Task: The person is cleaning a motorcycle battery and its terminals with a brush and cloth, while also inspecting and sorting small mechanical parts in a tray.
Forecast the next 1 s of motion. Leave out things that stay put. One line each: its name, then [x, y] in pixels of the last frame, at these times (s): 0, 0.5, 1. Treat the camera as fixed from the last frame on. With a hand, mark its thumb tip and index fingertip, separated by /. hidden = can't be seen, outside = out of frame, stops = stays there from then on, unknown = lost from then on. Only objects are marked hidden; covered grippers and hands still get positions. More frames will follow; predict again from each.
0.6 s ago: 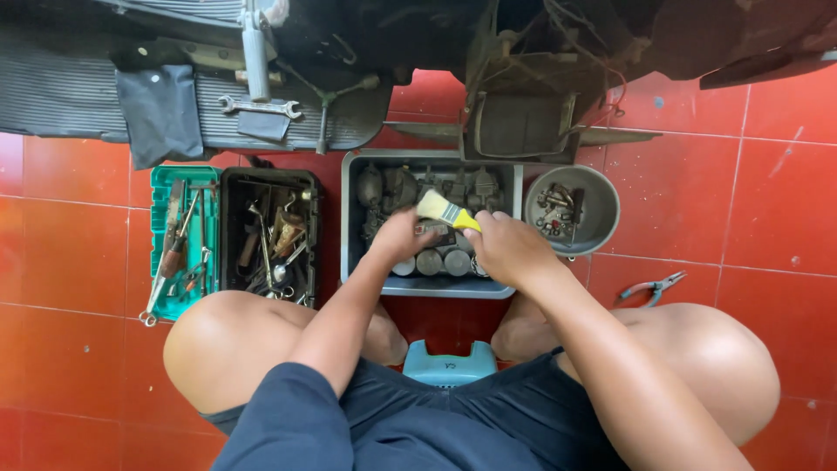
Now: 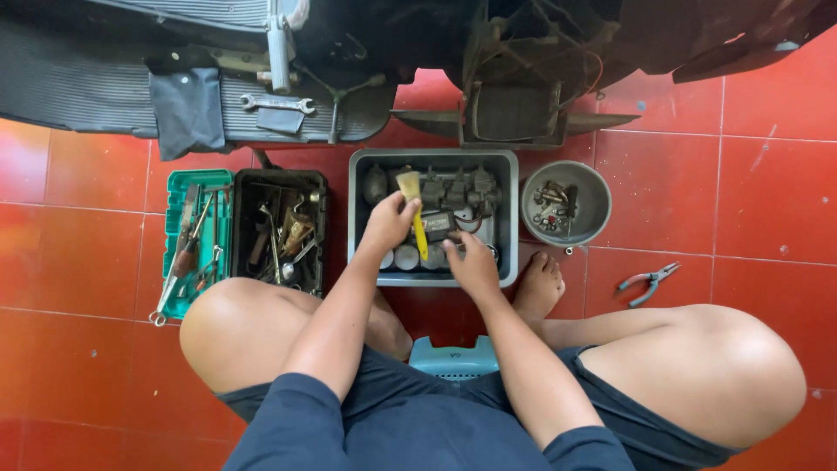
yellow-handled paintbrush: [415, 212] [428, 229] [441, 210]
left hand: [422, 204]/[413, 210] [432, 225]/[422, 223] [412, 229]/[405, 220]
right hand: [447, 243]/[453, 237] [434, 252]/[438, 248] [443, 233]/[443, 235]

